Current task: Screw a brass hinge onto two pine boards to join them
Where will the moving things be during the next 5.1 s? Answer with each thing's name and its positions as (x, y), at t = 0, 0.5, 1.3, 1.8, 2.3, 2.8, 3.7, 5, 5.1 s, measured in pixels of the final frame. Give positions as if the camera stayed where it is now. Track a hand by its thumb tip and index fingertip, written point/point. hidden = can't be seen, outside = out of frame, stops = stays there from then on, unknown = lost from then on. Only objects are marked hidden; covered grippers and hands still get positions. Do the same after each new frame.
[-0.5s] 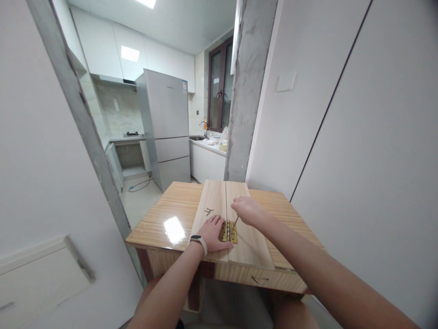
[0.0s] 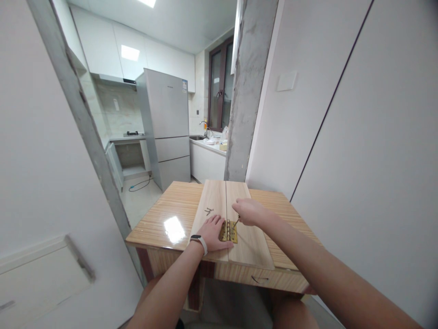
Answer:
right hand: (240, 219)/(239, 213) (239, 210)/(238, 211) (241, 214)/(238, 212) (238, 217)/(239, 212) (239, 211)/(237, 211) (239, 216)/(239, 212) stops

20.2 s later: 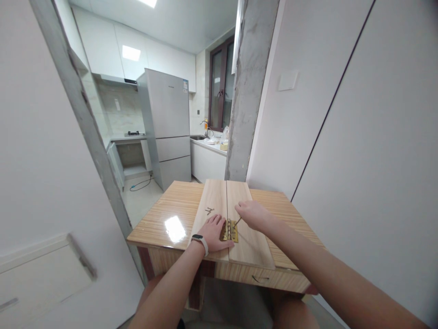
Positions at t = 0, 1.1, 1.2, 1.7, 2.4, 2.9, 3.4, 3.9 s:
screwdriver: (240, 219) (240, 220) (240, 220) (239, 220) (241, 221) (259, 234) stops
left hand: (233, 246)/(227, 220) (234, 246)/(227, 220) (233, 245)/(227, 220) (234, 245)/(227, 220) (233, 245)/(227, 219) (217, 219)/(215, 212) (207, 212)/(208, 212) (205, 219)/(211, 215)
right hand: (244, 214)/(241, 214) (247, 214)/(243, 213) (245, 213)/(244, 214) (243, 214)/(244, 216) (246, 218)/(248, 214) (264, 228)/(260, 226) stops

